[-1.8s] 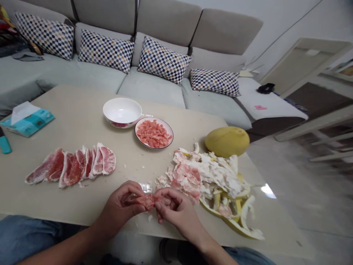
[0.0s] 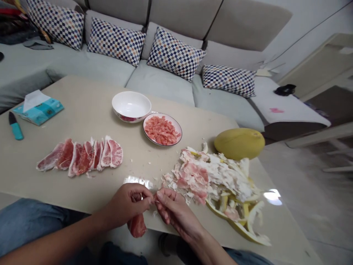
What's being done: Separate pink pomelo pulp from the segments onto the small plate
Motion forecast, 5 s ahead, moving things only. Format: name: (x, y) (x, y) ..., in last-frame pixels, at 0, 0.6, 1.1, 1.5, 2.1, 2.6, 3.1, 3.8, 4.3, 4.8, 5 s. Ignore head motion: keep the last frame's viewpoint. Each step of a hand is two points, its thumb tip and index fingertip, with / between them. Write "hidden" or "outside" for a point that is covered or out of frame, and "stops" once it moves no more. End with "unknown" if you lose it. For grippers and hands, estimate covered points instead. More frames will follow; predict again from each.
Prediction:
peeled pink pomelo segment: (137, 222) (136, 222) (134, 220) (132, 211) (131, 211) (131, 203) (171, 199) (199, 187) (164, 192) (159, 195) (159, 196)
left hand: (152, 200)/(152, 206) (151, 198)/(150, 203) (150, 195)/(151, 198) (150, 187)/(148, 191) (148, 188)/(148, 190) (147, 180)/(146, 184) (188, 178)/(185, 189) (203, 162)/(197, 160) (169, 197)/(163, 189) (168, 204)/(162, 195) (166, 204)/(160, 195)
right hand: (157, 191)/(159, 203) (154, 193)/(155, 201) (163, 185)/(161, 188) (170, 136)/(168, 134) (151, 189)/(148, 191) (172, 136)/(167, 132) (220, 176)/(212, 175) (194, 193)/(193, 186) (172, 205)/(174, 187) (169, 201)/(167, 196) (170, 199)/(166, 198)

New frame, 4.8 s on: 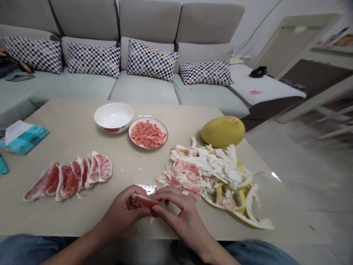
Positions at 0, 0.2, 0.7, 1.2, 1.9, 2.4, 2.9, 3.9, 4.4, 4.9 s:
peeled pink pomelo segment: (145, 202) (145, 203) (146, 202) (143, 203) (139, 204) (130, 208) (132, 233) (129, 200) (139, 209) (135, 198)
left hand: (153, 209)/(149, 201) (152, 210)/(147, 202) (148, 207)/(146, 199) (145, 209)/(146, 201) (138, 200)/(141, 197) (128, 181)/(133, 199) (147, 211)/(150, 224) (127, 181)/(132, 192) (138, 196)/(142, 200) (137, 200)/(140, 193)
right hand: (153, 207)/(151, 201) (154, 204)/(151, 204) (162, 194)/(154, 196) (164, 190)/(157, 193) (158, 193)/(150, 197) (153, 206)/(148, 210) (153, 203)/(147, 206) (145, 205)/(139, 186) (156, 207)/(155, 213) (173, 181)/(175, 186)

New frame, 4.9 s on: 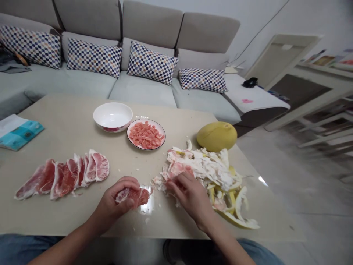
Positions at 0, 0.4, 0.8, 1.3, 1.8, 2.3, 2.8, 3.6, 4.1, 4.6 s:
peeled pink pomelo segment: (134, 197) (137, 202) (138, 204) (141, 206) (140, 201) (143, 204) (137, 208) (138, 203) (136, 202) (133, 202)
left hand: (136, 199)/(139, 192) (142, 215)/(144, 194) (142, 215)/(144, 193) (143, 200)/(148, 194) (144, 205)/(147, 196) (142, 202)/(146, 194) (140, 200)/(146, 199) (143, 203)/(145, 197) (139, 203)/(143, 198) (138, 208)/(141, 199)
right hand: (170, 182)/(171, 186) (166, 191)/(167, 194) (158, 205)/(153, 195) (151, 209)/(146, 200) (147, 207)/(146, 200) (152, 207)/(147, 197) (159, 204)/(151, 204) (153, 204)/(146, 199) (156, 208)/(148, 201) (159, 209)/(152, 208)

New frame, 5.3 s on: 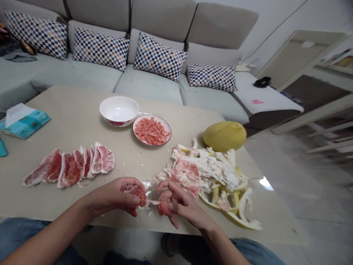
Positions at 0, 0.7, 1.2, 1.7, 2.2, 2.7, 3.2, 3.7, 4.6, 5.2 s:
peeled pink pomelo segment: (136, 194) (129, 181) stops
chunk of pink pomelo pulp: (165, 205) (170, 201) (164, 193) (151, 152) (155, 133) (161, 135) (162, 133) (159, 131) (159, 134) (154, 132)
left hand: (142, 204)/(146, 195) (136, 186)/(136, 177) (135, 180)/(133, 170) (151, 152)/(151, 149) (155, 137)/(149, 130) (160, 141)/(161, 127) (159, 135)/(153, 126) (154, 130)/(148, 127) (155, 134)/(153, 131) (149, 131)/(148, 128)
right hand: (166, 205)/(160, 193) (169, 201)/(163, 188) (162, 191)/(161, 181) (154, 145)/(150, 139) (157, 130)/(155, 127) (165, 141)/(161, 134) (165, 127)/(160, 130) (160, 126)/(158, 124) (165, 131)/(160, 134) (159, 127)/(157, 124)

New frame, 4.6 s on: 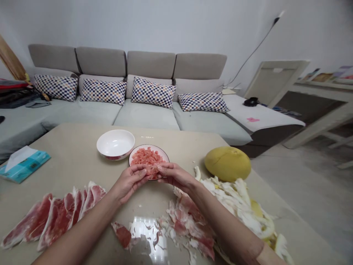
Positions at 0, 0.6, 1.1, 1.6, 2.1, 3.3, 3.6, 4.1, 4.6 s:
chunk of pink pomelo pulp: (152, 171) (147, 168) (148, 171) (149, 170) (151, 169) (153, 158) (151, 159) (150, 162) (157, 159)
left hand: (148, 171)/(146, 167) (142, 167)/(141, 164) (148, 172)/(145, 168) (148, 171)/(147, 167) (149, 170)/(148, 167) (150, 161)/(151, 156) (151, 163)/(148, 159) (152, 164)/(149, 161) (148, 158)/(145, 155)
right hand: (157, 168)/(153, 171) (151, 163)/(150, 159) (147, 174)/(146, 170) (148, 173)/(148, 171) (149, 170)/(149, 171) (154, 156)/(153, 157) (154, 158)/(152, 156) (150, 164)/(150, 164) (159, 158)/(157, 157)

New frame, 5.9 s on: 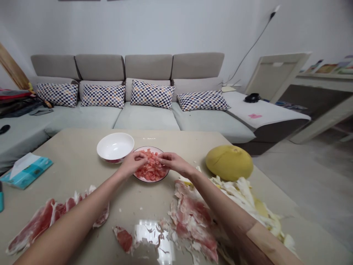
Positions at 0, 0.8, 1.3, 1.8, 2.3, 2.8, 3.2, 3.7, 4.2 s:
peeled pink pomelo segment: (124, 239) (124, 239) (124, 239) (124, 239) (124, 239) (123, 241) (123, 244) (131, 233) (141, 239)
left hand: (149, 160)/(148, 162) (151, 162)/(150, 162) (149, 162)/(150, 161) (151, 159)/(154, 158) (187, 197)/(185, 201) (194, 233)/(201, 228) (119, 248)/(135, 229) (126, 227)/(130, 234) (143, 260)/(137, 238)
right hand: (156, 160)/(156, 162) (152, 156)/(153, 162) (163, 155)/(161, 157) (182, 180)/(180, 185) (158, 213)/(156, 217) (223, 232)/(216, 231) (201, 236)/(184, 215) (151, 259)/(146, 239) (150, 245)/(150, 235)

